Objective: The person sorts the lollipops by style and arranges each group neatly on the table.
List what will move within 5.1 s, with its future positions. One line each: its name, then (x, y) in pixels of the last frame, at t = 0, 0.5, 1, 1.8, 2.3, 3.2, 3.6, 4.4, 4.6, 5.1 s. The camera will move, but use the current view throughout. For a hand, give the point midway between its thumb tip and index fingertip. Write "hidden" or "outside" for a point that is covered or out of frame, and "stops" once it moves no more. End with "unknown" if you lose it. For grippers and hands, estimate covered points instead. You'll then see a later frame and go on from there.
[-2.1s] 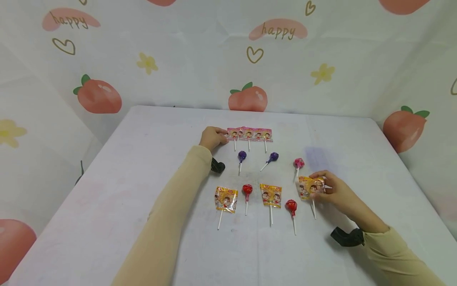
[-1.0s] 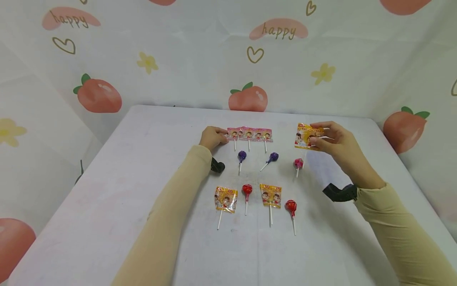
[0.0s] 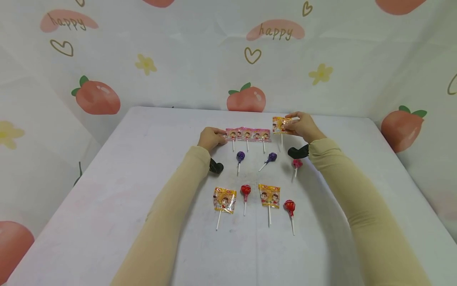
flat lollipop in orange packet: (282, 126) (281, 135) stops
right hand: (284, 121) (283, 130) (281, 132) (282, 134) (282, 134) (290, 121) (283, 146) (268, 191) (267, 193) (265, 198)

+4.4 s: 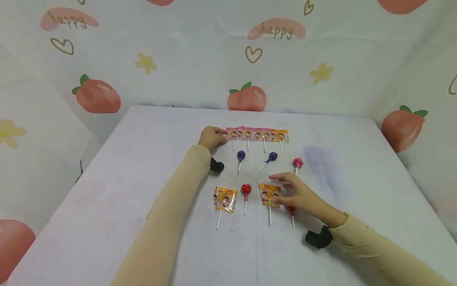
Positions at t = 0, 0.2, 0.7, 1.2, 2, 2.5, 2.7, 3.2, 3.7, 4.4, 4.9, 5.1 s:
flat lollipop in orange packet: (270, 196) (270, 196) (270, 195) (272, 194) (272, 191) (279, 169) (291, 149) (314, 118) (304, 124) (296, 137) stops
right hand: (269, 190) (267, 192) (265, 197) (267, 195) (267, 192) (275, 165) (289, 144) (320, 111) (309, 117) (301, 132) stops

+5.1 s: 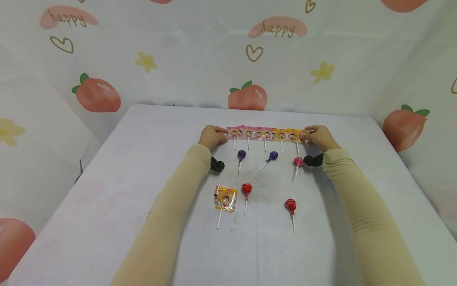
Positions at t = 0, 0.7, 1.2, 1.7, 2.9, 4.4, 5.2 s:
right hand: (302, 133) (302, 133) (304, 116) (278, 128) (216, 196) (214, 204) (222, 200)

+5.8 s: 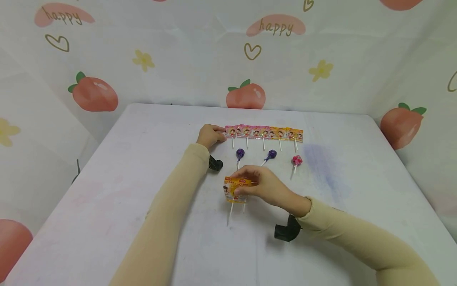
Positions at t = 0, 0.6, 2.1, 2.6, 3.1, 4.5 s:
flat lollipop in orange packet: (236, 191) (273, 148) (319, 126) (312, 135) stops
right hand: (230, 186) (271, 140) (325, 122) (317, 130) (316, 131) (314, 136)

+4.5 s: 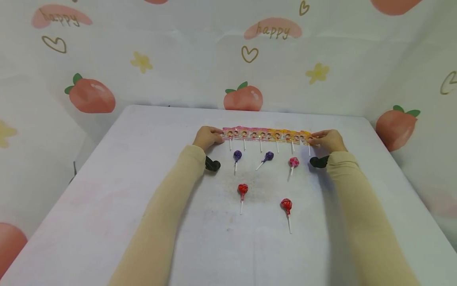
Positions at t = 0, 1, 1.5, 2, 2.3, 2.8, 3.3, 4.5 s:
purple round lollipop: (237, 158) (237, 158) (237, 158) (237, 157) (235, 157) (229, 164) stops
left hand: (220, 136) (235, 148) (238, 156) (238, 156) (234, 156) (229, 163) stops
right hand: (311, 138) (311, 138) (311, 138) (311, 138) (311, 138) (311, 138) (311, 138) (290, 124)

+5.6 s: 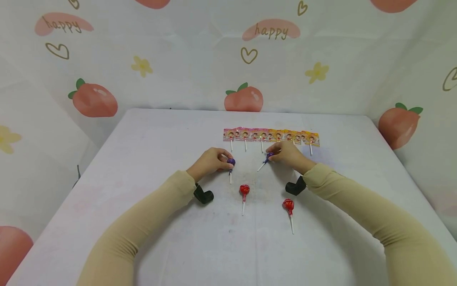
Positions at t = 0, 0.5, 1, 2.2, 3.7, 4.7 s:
purple round lollipop: (268, 158) (257, 147) (242, 160) (239, 166) stops
red round lollipop: (244, 193) (244, 193) (244, 193) (244, 193) (244, 193) (246, 181)
right hand: (267, 156) (254, 146) (239, 157) (236, 163) (240, 183) (242, 179)

